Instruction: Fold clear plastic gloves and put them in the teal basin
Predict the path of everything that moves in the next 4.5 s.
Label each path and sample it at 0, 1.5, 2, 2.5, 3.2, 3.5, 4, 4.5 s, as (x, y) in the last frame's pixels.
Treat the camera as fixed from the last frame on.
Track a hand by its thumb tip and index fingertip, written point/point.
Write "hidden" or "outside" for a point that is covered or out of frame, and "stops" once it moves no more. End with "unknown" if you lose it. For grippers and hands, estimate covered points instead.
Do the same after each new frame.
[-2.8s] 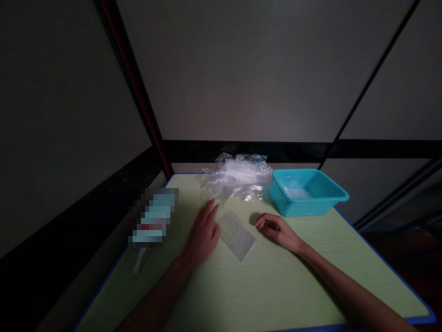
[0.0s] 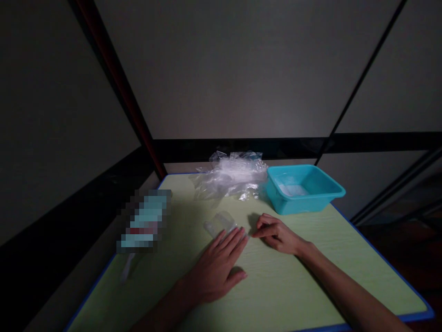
folded clear plastic glove: (226, 230) (228, 231) (231, 235) (232, 233) (234, 234) (237, 240) (234, 244) (232, 243)
left hand: (241, 275)/(250, 240) (242, 252)/(245, 228) (241, 256)/(236, 224) (237, 252)/(236, 226) (238, 255)/(237, 227) (236, 254)/(239, 230) (222, 237)/(227, 239) (222, 239)/(225, 241)
right hand: (261, 235)/(251, 242) (260, 236)/(249, 242) (260, 237)/(249, 242) (252, 238)/(257, 241) (250, 240)/(253, 241) (255, 248)/(254, 250) (252, 265)/(246, 260) (252, 258)/(244, 257)

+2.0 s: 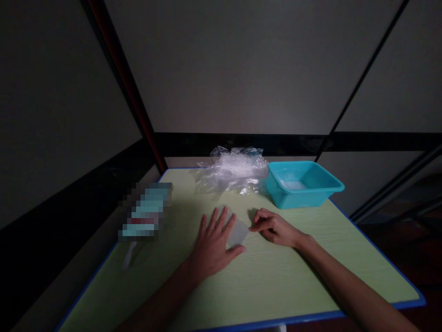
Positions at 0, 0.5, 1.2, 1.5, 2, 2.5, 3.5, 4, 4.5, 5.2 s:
folded clear plastic glove: (231, 228) (232, 226) (234, 227) (237, 233) (234, 236) (233, 235) (230, 225) (230, 225) (232, 224) (226, 225)
left hand: (241, 248)/(236, 217) (237, 244)/(236, 219) (238, 247)/(237, 220) (236, 246)/(239, 222) (223, 229)/(227, 231) (223, 231)/(225, 233) (224, 228)/(222, 238) (220, 229)/(219, 231) (220, 231)/(216, 229) (220, 228)/(217, 224)
right hand: (260, 229)/(249, 234) (252, 231)/(256, 234) (250, 232)/(252, 234) (254, 240)/(253, 242) (252, 256)/(246, 252) (252, 249)/(244, 249) (239, 220)/(239, 212) (239, 219)/(239, 211) (239, 217)/(240, 211) (222, 246)/(225, 218)

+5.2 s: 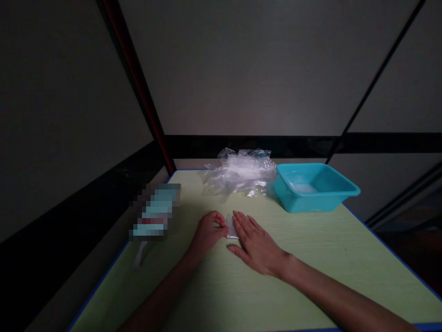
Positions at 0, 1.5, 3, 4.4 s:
folded clear plastic glove: (233, 227) (237, 234) (242, 228) (244, 229)
left hand: (227, 230)/(225, 226) (248, 257)/(240, 224) (236, 248)/(240, 222) (235, 231)/(229, 210)
right hand: (230, 249)/(232, 220) (235, 250)/(235, 221) (249, 236)/(252, 239) (252, 220)/(247, 208)

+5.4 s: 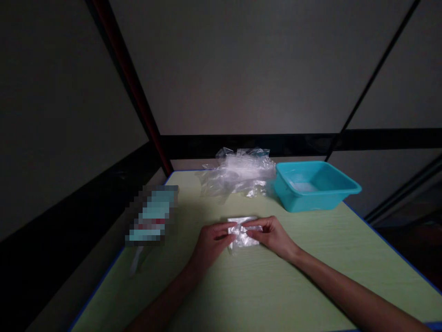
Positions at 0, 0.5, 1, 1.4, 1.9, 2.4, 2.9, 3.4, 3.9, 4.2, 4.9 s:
folded clear plastic glove: (244, 234) (244, 231) (244, 231) (244, 231) (244, 230) (245, 229) (252, 216) (246, 220) (237, 226) (233, 231) (245, 254)
left hand: (237, 237)/(238, 224) (238, 237)/(236, 218) (239, 236)/(234, 216) (239, 237)/(234, 216) (241, 241)/(234, 215) (242, 246)/(234, 214) (241, 240)/(234, 212) (236, 230)/(243, 225) unknown
right hand: (246, 234)/(240, 227) (246, 234)/(240, 219) (246, 235)/(241, 212) (247, 234)/(241, 215) (248, 233)/(241, 218) (250, 231)/(244, 217) (255, 218)/(253, 204) (259, 233)/(243, 222) (243, 258)/(231, 253) (253, 255)/(237, 243) (253, 239)/(236, 230)

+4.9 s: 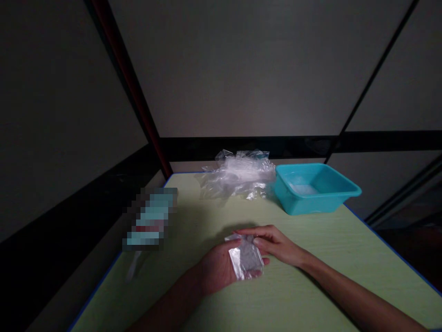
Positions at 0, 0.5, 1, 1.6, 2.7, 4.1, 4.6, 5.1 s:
folded clear plastic glove: (245, 258) (244, 243) (245, 237) (248, 231) (299, 175) (306, 220) (296, 217) (298, 222)
teal plastic basin: (316, 189) (316, 189) (316, 189) (316, 189) (313, 188) (323, 215) (315, 217) (313, 219)
left hand: (245, 241)/(257, 244) (245, 244)/(260, 246) (246, 243)/(261, 248) (251, 239)/(250, 243) (284, 188)/(279, 190) (279, 216)/(273, 211) (270, 219)/(265, 216) (269, 220)/(262, 222)
right hand: (253, 243)/(236, 234) (250, 234)/(240, 221) (248, 235)/(240, 221) (250, 232)/(245, 215) (301, 168)/(293, 157) (328, 197)/(305, 199) (318, 221)/(312, 236) (316, 214)/(303, 220)

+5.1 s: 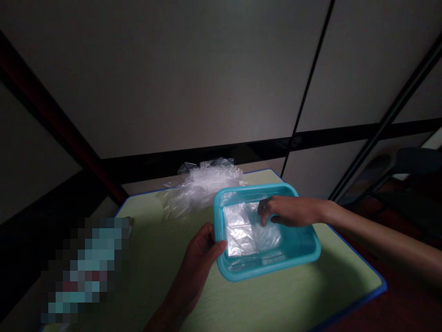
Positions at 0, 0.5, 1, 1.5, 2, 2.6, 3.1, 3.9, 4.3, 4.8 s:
folded clear plastic glove: (262, 229) (262, 230) (260, 229) (265, 188) stops
teal plastic basin: (266, 232) (266, 232) (266, 227) (270, 203) (273, 187) stops
left hand: (227, 241)/(222, 244) (227, 241)/(225, 240) (228, 238)/(226, 235) (242, 212)/(236, 216) (252, 187)/(245, 190) (253, 183)/(246, 187) (221, 219)/(218, 221) (191, 238)/(190, 239) stops
right hand: (274, 221)/(264, 230) (271, 234)/(254, 233) (271, 232)/(252, 227) (279, 192)/(269, 190) (289, 178)/(286, 170) (289, 177)/(287, 170) (267, 191)/(262, 187) (202, 222)/(209, 203) (202, 226)/(202, 210) (206, 224)/(203, 214)

